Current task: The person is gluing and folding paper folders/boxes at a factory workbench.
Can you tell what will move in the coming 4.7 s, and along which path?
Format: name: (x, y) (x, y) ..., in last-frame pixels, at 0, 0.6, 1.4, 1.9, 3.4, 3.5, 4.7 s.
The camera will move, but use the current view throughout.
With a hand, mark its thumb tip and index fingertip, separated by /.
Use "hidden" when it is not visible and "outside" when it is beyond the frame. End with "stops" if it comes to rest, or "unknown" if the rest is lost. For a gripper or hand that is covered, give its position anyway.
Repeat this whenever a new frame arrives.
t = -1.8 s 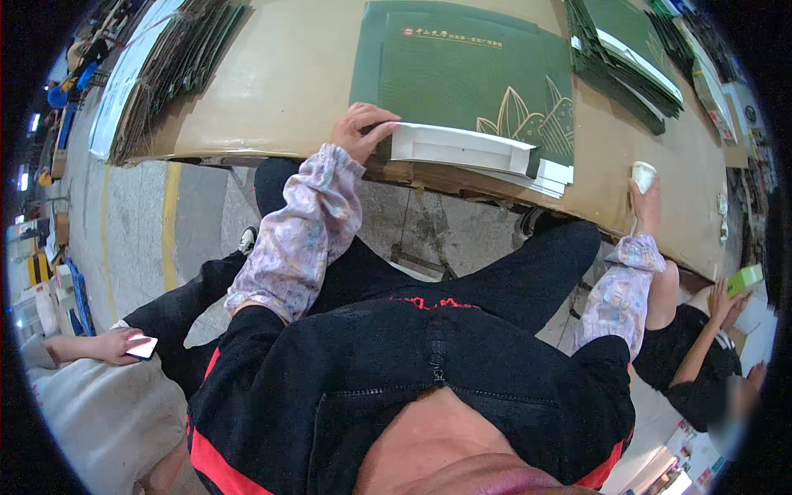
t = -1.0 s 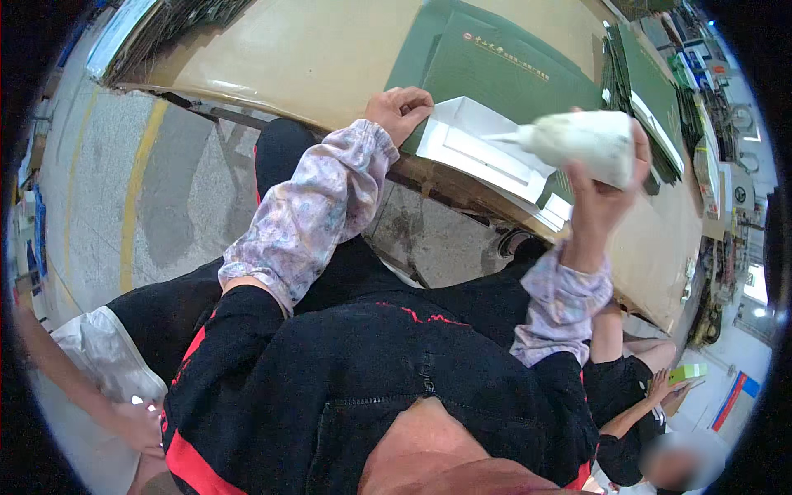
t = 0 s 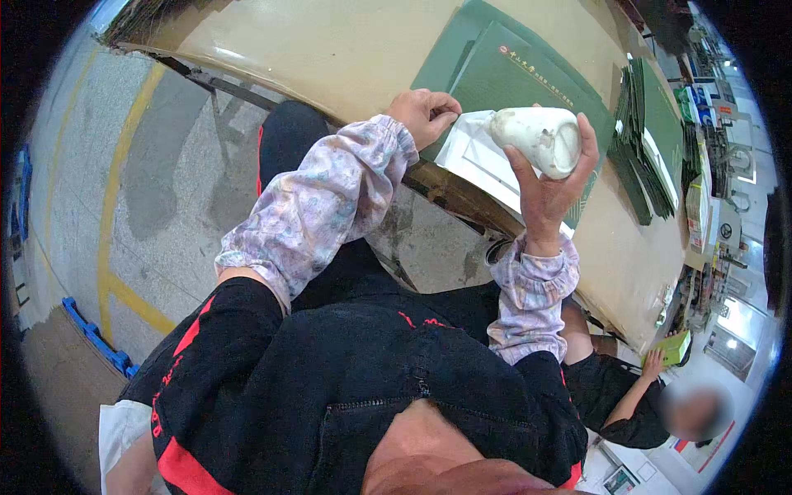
white glue bottle: (535, 136) (538, 137) (606, 181) (586, 225) (584, 229) (581, 227) (585, 222)
green paper bag with folded bottom flaps: (526, 99) (526, 99) (519, 128) (496, 128) (501, 131) (499, 132) (493, 139)
left hand: (452, 117)/(455, 112) (449, 118)/(451, 112) (443, 118)/(446, 111) (427, 117)/(430, 113) (426, 133)/(427, 125) (429, 139)/(430, 129) (417, 173)/(436, 129)
right hand: (501, 147)/(577, 116) (503, 147)/(576, 117) (615, 191)/(631, 183) (586, 231)/(614, 237) (590, 235)/(600, 227) (588, 234)/(598, 225) (582, 225)/(610, 231)

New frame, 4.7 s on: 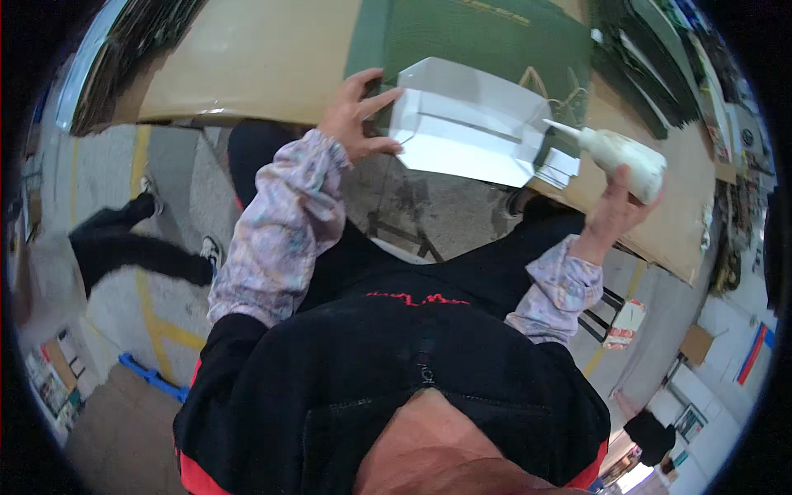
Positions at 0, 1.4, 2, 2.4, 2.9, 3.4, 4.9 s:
white glue bottle: (622, 160) (486, 102) (501, 123) (510, 129) (529, 138) (558, 154) (620, 175)
green paper bag with folded bottom flaps: (476, 80) (481, 64) (484, 74) (483, 80) (482, 84) (487, 90) (484, 82)
right hand: (620, 164)/(653, 165) (463, 127)/(520, 65) (476, 151)/(530, 84) (484, 157)/(539, 91) (508, 161)/(560, 103) (540, 174)/(587, 125) (615, 179)/(650, 167)

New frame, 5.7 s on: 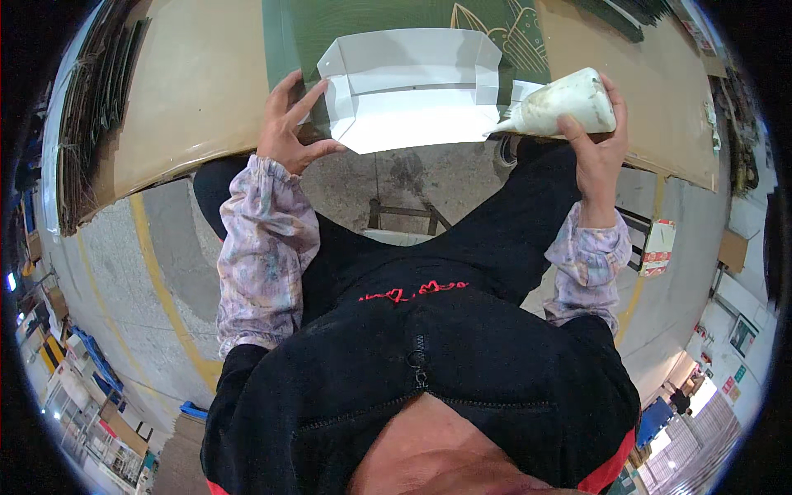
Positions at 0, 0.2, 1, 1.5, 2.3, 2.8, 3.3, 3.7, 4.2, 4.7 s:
white glue bottle: (562, 106) (561, 108) (653, 102) (639, 63) (431, 43) (475, 53) (507, 56) (473, 51) (518, 60) (471, 46)
green paper bag with folded bottom flaps: (408, 48) (409, 48) (410, 42) (403, 42) (392, 42) (408, 43) (410, 43) (409, 44) (408, 45) (412, 39)
right hand: (559, 115)/(596, 79) (558, 118)/(594, 77) (644, 85)/(662, 86) (646, 60)/(646, 47) (429, 68)/outside (466, 75)/(481, 7) (497, 72)/(510, 11) (461, 79)/(477, 2) (510, 76)/(523, 14) (460, 76)/outside

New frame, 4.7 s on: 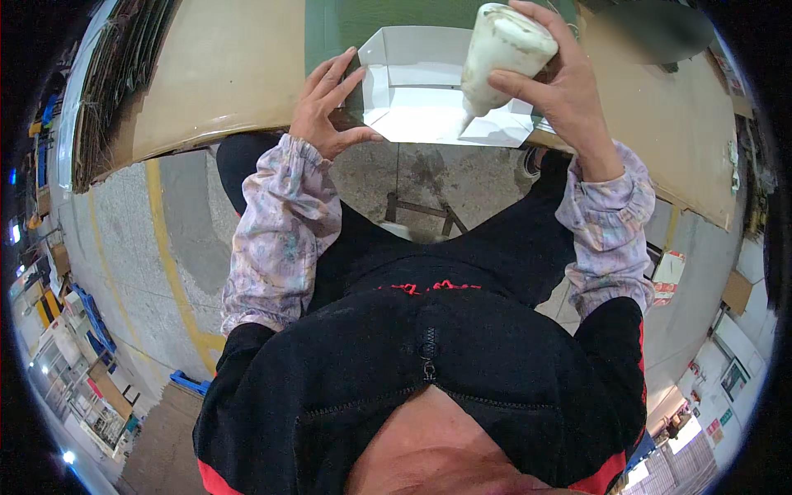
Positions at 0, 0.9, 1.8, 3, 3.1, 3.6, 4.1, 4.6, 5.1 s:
white glue bottle: (504, 58) (665, 167) (662, 154) stops
green paper bag with folded bottom flaps: (448, 43) (458, 31) (435, 28) (439, 28) (439, 29) (441, 31) (442, 35) (431, 35) (433, 47)
left hand: (378, 137)/(367, 69) (395, 133)/(386, 67) (379, 136)/(367, 71) (379, 141)/(366, 75) (379, 141)/(367, 75) (370, 134)/(358, 71) (373, 132)/(360, 72) (371, 127)/(354, 68) (369, 133)/(376, 81)
right hand: (490, 85)/(513, 13) (670, 174)/(686, 152) (605, 108)/(609, 67) (533, 95)/(536, 46) (535, 96)/(539, 47) (534, 76)/(539, 38) (521, 91)/(517, 47) (510, 126)/(507, 81) (509, 142)/(508, 83)

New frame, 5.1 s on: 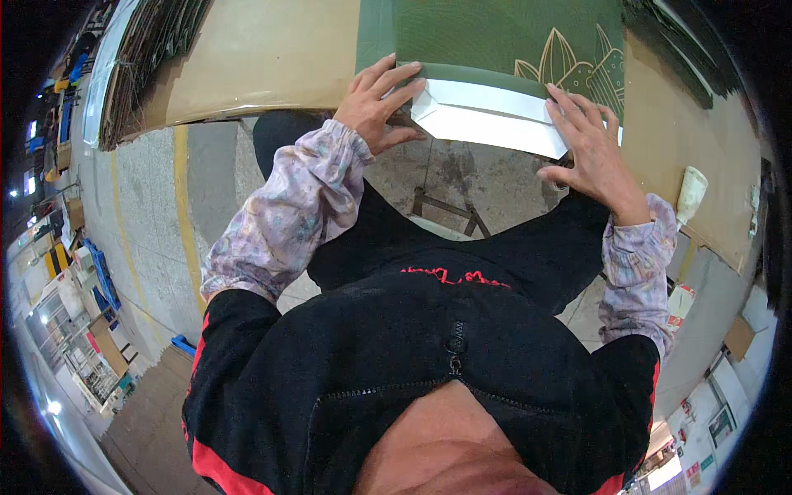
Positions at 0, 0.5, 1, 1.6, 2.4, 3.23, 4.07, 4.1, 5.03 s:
green paper bag with folded bottom flaps: (488, 57) (489, 43) (492, 50) (493, 41) (492, 16) (490, 20) (499, 38) (499, 37) (504, 27)
left hand: (412, 132)/(426, 82) (429, 105)/(420, 82) (435, 127)/(434, 89) (450, 91)/(430, 72) (434, 78)/(419, 40) (508, 111)/(515, 67) (514, 108)/(529, 70) (515, 106)/(532, 70) (453, 126)/(435, 72)
right hand: (547, 164)/(555, 106) (549, 114)/(558, 99) (537, 147)/(561, 99) (539, 110)/(560, 97) (541, 90)/(586, 67) (537, 94)/(590, 76) (555, 103)/(590, 81) (554, 99)/(593, 78) (559, 105)/(593, 87)

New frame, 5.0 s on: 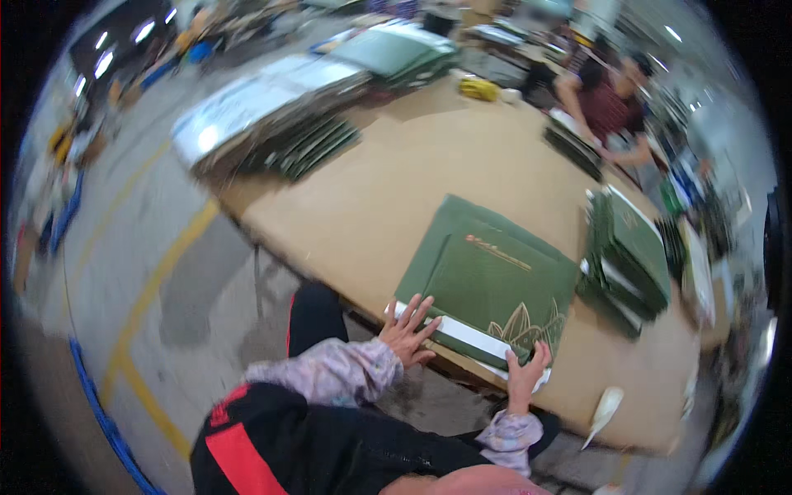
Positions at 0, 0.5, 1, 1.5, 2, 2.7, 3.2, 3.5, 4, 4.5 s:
green paper bag with folded bottom flaps: (493, 297) (494, 294) (495, 281) (481, 279) (490, 278) (425, 252) (428, 266) (427, 270) (437, 275) (507, 298)
flat green paper bag with white edge: (426, 257) (426, 257) (417, 263) (410, 256) (411, 255) (374, 221) (364, 233) (364, 235) (362, 258) (426, 289)
stack of folded green paper bags: (309, 146) (309, 146) (309, 146) (309, 146) (384, 165) (368, 162) hidden hidden hidden (334, 205)
left hand: (434, 355)/(439, 316) (437, 360)/(445, 320) (267, 188)/(295, 185) (268, 239)/(294, 230) (296, 209)/(311, 198) (298, 223)/(311, 213) (288, 221)/(301, 211) (292, 221)/(302, 212) (263, 236)/(303, 209) (337, 241)/(338, 249)
right hand: (510, 355)/(538, 343) (521, 352)/(547, 337) (524, 338)/(558, 312) (507, 331)/(547, 306) (524, 326)/(537, 309) (454, 296)/(469, 282) (463, 310)/(475, 299) (457, 311)/(471, 299) (475, 317)/(490, 301) (547, 349)/(558, 333)

